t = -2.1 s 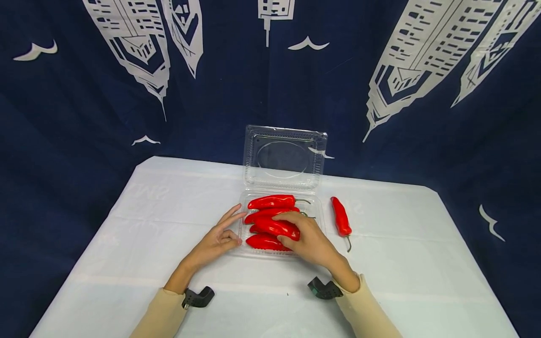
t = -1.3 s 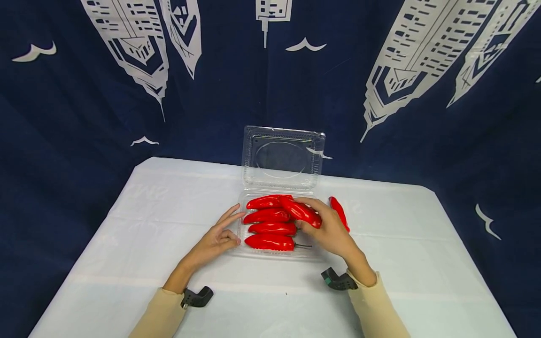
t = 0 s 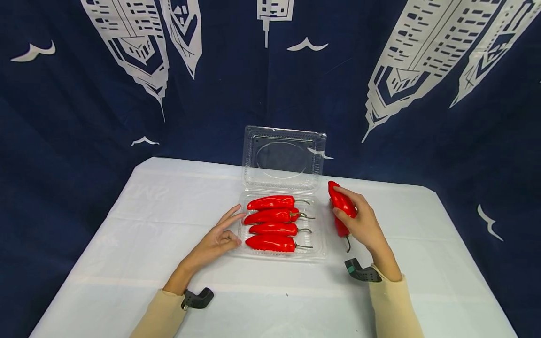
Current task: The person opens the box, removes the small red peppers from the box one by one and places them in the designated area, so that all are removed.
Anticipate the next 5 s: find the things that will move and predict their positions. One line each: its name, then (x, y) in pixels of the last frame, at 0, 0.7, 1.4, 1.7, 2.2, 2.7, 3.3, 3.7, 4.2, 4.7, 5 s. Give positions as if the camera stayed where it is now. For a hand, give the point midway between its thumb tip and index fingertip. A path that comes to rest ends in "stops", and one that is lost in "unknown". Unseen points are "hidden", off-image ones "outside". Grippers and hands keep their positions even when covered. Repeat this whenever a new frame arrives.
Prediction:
small red pepper: (342, 201) (356, 203) (359, 208) (358, 210) (354, 214) stops
right hand: (341, 199) (356, 200) (361, 203) (359, 204) (356, 208) (355, 207) (357, 208) (360, 205) (361, 203) (355, 200) (347, 199)

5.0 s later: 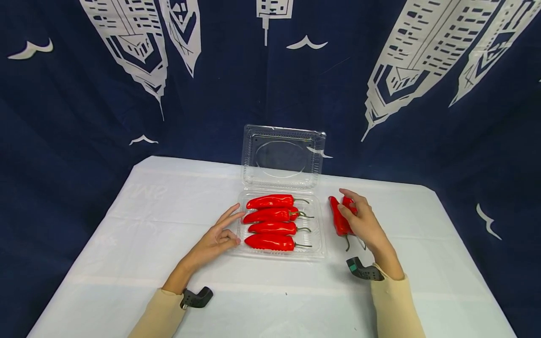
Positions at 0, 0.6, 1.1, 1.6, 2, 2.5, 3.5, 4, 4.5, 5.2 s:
small red pepper: (271, 200) (271, 200) (271, 200) (271, 200) (271, 200) (271, 200) (271, 202) (274, 200) (280, 199) (295, 196)
right hand: (346, 198) (327, 201) (309, 206) (291, 197) (280, 198) (277, 200) (277, 202) (280, 201) (285, 199) (299, 196)

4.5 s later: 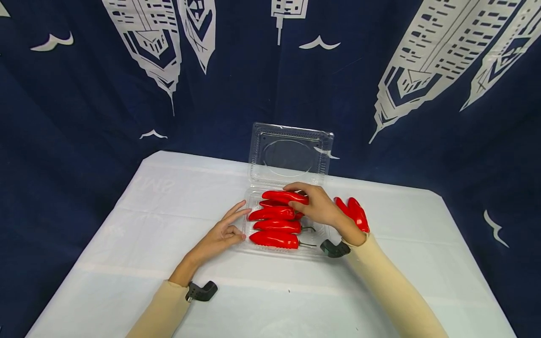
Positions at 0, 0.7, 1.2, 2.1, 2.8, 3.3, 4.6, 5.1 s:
small red pepper: (287, 197) (302, 195) (316, 194) (339, 198) (363, 202) (375, 206) (375, 216) (373, 216)
right hand: (292, 197) (306, 195) (319, 194) (341, 195) (364, 197) (377, 200) (378, 208) (378, 206)

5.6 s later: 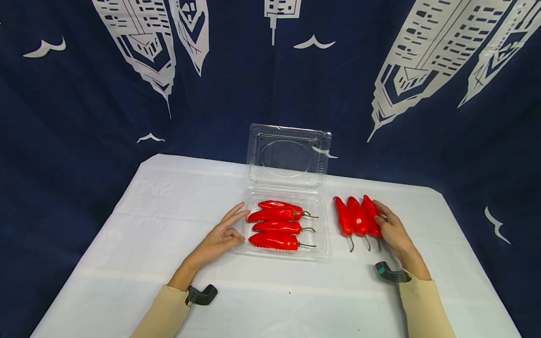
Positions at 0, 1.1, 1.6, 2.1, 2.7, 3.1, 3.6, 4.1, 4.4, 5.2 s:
right hand: (380, 208) (381, 205) (376, 201) (359, 203) (336, 207) (319, 215) (297, 228) (285, 234) (281, 237) (279, 237)

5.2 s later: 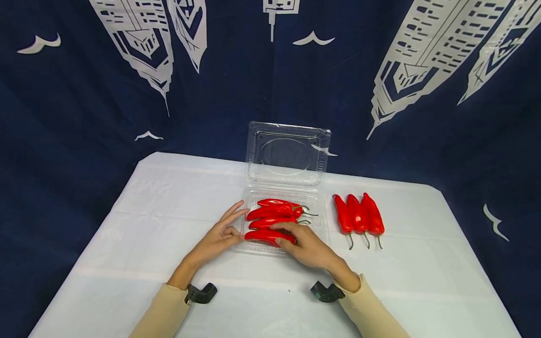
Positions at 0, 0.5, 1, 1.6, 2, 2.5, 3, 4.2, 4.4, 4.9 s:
small red pepper: (271, 237) (273, 237) (278, 231) (300, 213) (324, 201) (344, 195) (365, 194) (393, 204) (394, 206) (394, 210)
right hand: (278, 236) (279, 237) (286, 232) (307, 214) (330, 202) (349, 195) (372, 193) (396, 200) stops

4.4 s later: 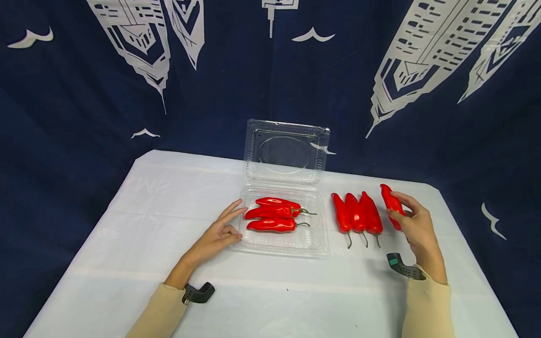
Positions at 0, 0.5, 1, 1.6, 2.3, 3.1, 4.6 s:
small red pepper: (393, 205) (393, 209) (390, 213) (388, 214) stops

